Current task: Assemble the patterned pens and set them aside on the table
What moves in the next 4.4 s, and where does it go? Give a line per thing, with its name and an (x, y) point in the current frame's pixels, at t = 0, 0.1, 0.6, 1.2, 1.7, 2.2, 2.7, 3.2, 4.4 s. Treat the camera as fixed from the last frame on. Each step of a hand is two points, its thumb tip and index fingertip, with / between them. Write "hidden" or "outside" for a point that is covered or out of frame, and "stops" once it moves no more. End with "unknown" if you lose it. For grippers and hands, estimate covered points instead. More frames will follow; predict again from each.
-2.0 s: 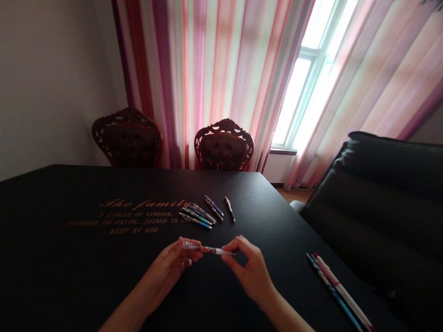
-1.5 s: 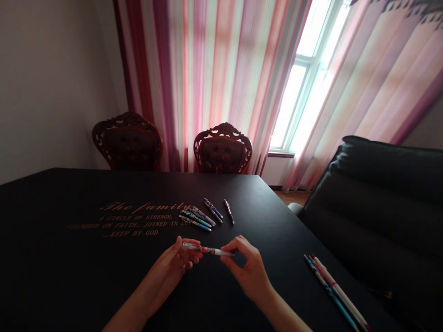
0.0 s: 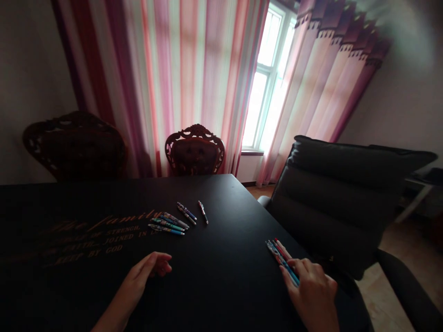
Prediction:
white patterned pen: (280, 261) (269, 258) stops
patterned barrel of the blue pen: (159, 228) (159, 228) (155, 231) (150, 258) (157, 268) stops
blue pen grip section: (177, 232) (177, 232) (175, 235) (178, 252) (184, 257) (185, 262) (186, 261) (192, 255) (189, 258)
ink refill of the blue pen: hidden hidden hidden hidden hidden hidden hidden (183, 259) (176, 269)
left hand: (163, 253)/(170, 260) (163, 253)/(170, 260) (159, 254)/(170, 262) (158, 269)/(166, 253) (168, 269)/(170, 267) (168, 270)/(171, 264) (167, 270)/(171, 264) (163, 267)/(168, 263) (162, 279)/(168, 276)
right hand: (283, 266)/(285, 265) (268, 262)/(269, 262) (181, 241)/(180, 235) (185, 239)/(185, 259) (190, 254)/(193, 263) (190, 258)/(191, 260) (191, 257)/(191, 255) (193, 254)/(194, 253) (195, 257)/(194, 254)

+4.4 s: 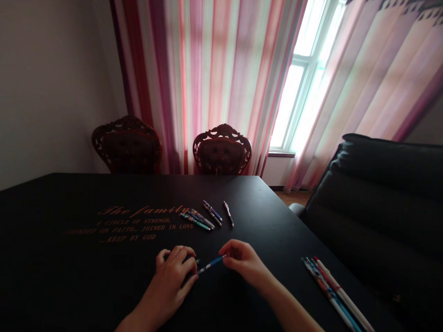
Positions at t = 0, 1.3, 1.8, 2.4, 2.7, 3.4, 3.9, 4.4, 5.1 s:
patterned barrel of the blue pen: (187, 264) (173, 271) (174, 270) (172, 270) (172, 271) (171, 271) (171, 271) (171, 271) hidden
blue pen grip section: (217, 260) (214, 275) (213, 279) (211, 289) (211, 292) (212, 297) (213, 297) (214, 299) (200, 281)
ink refill of the blue pen: (204, 268) (209, 289) (210, 295) (209, 300) (210, 300) (212, 286) (213, 282) (215, 278) (220, 263)
left hand: (191, 275)/(196, 274) (209, 296)/(210, 278) (211, 301)/(213, 274) (210, 311)/(212, 281) (210, 312)/(212, 284) (211, 313)/(209, 290) (212, 310)/(208, 289) (213, 314)/(210, 291) (193, 288)/(205, 272)
right hand: (223, 260)/(221, 257) (213, 278)/(211, 270) (212, 281)/(212, 274) (211, 271)/(209, 282) (210, 271)/(210, 283) (210, 275)/(209, 284) (209, 269)/(212, 282) (211, 264)/(213, 275) (231, 264)/(227, 260)

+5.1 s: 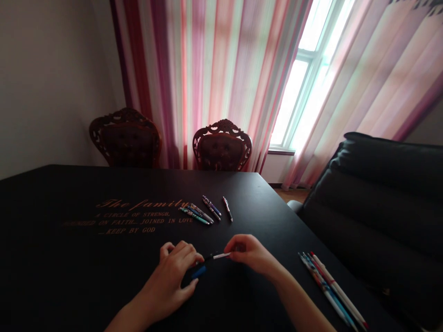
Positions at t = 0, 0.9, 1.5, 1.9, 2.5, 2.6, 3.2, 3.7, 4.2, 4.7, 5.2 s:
blue pen grip section: (199, 273) (194, 252) (195, 254) (198, 256) (202, 257) (201, 255) (199, 255) (196, 258) (199, 262) (203, 265) (204, 268)
ink refill of the blue pen: (218, 256) (213, 257) (211, 252) (212, 250) (212, 254) (212, 251) (212, 252) (209, 259) (210, 263) (211, 265) hidden
left hand: (192, 279)/(204, 264) (193, 256)/(192, 256) (194, 257)/(194, 256) (198, 257)/(199, 255) (201, 259)/(202, 259) (201, 257)/(201, 257) (194, 251)/(193, 266) (189, 252)/(191, 262) (191, 256)/(195, 261) (194, 260)/(198, 265) (196, 262)/(199, 267)
right hand: (230, 257)/(225, 254) (227, 261)/(225, 256) (221, 256)/(221, 254) (221, 251)/(222, 248) (216, 254)/(218, 252) (217, 251)/(217, 250) (218, 249)/(220, 256) (218, 254)/(215, 261) (219, 259)/(213, 261) (218, 261)/(212, 265) (216, 262)/(210, 260)

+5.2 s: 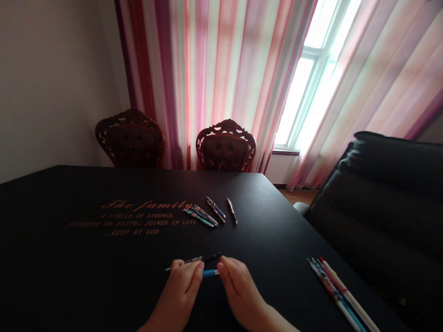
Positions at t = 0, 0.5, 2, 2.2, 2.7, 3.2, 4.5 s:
patterned barrel of the blue pen: (185, 262) (185, 262) (194, 263) (197, 263) (199, 262) (200, 264) (196, 260)
blue pen grip section: (210, 273) (214, 274) (236, 239) (239, 238) (239, 240) (234, 246) (232, 245)
ink refill of the blue pen: hidden hidden (229, 240) (233, 238) (232, 243) (226, 250) (217, 250)
left hand: (201, 267)/(204, 272) (206, 272)/(210, 283) (192, 266)/(195, 267) (189, 268)/(192, 271) (194, 260)/(194, 266) (195, 261)/(196, 267) (190, 261)/(193, 260)
right hand: (222, 268)/(215, 266) (222, 265)/(216, 277) (239, 237)/(235, 238) (243, 235)/(239, 235) (242, 237)/(239, 239) (237, 244)/(234, 242) (236, 244)/(237, 242)

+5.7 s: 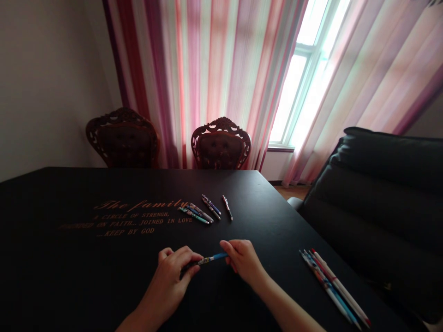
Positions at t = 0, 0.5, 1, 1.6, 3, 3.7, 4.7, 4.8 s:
patterned barrel of the blue pen: (193, 265) (192, 260) (190, 259) (191, 264) (191, 260) (197, 244) (304, 262) (313, 269)
blue pen grip section: (219, 255) (216, 251) (214, 251) (214, 257) (213, 253) (223, 243) (331, 296) (340, 304)
left hand: (199, 267)/(205, 264) (197, 263)/(201, 260) (196, 263)/(200, 260) (196, 265)/(201, 261) (198, 260)/(197, 253) (183, 240)/(186, 240) (183, 239)/(189, 243) (184, 240)/(190, 243)
right hand: (219, 241)/(227, 264) (220, 252)/(219, 250) (219, 251)/(221, 253) (219, 249)/(226, 266) (218, 253)/(219, 254) (224, 247)/(225, 243) (317, 278)/(319, 285) (329, 293)/(328, 296)

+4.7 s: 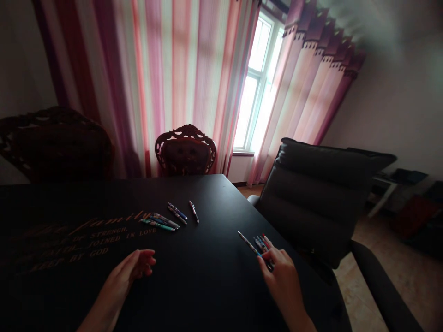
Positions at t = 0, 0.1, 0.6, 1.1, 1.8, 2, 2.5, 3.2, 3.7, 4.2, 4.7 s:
patterned barrel of the black pen: (192, 207) (192, 207) (192, 207) (189, 209) (162, 269) (163, 267) (165, 266) (164, 267) (155, 271) (153, 268) (150, 269)
black pen grip with refill: (197, 219) (197, 219) (197, 219) (193, 219) (180, 259) (179, 257) (183, 258) (183, 258) (198, 243) (192, 250) (185, 260)
left hand: (143, 250)/(152, 254) (144, 250)/(152, 254) (146, 252)/(156, 257) (156, 260)/(160, 261) (159, 273)/(164, 268) (161, 271)/(165, 268) (162, 271)/(167, 268) (162, 272)/(166, 271) (148, 274)/(159, 270) (143, 270)/(157, 269) (156, 278)/(163, 271)
right hand: (262, 256)/(263, 260) (270, 264)/(269, 267) (249, 256)/(248, 257) (196, 219)/(197, 219) (183, 243)/(190, 263) (181, 256)/(186, 259) (185, 249)/(188, 256) (180, 258)/(181, 257) (197, 240)/(199, 244) (193, 251)/(192, 249) (186, 264)/(183, 259)

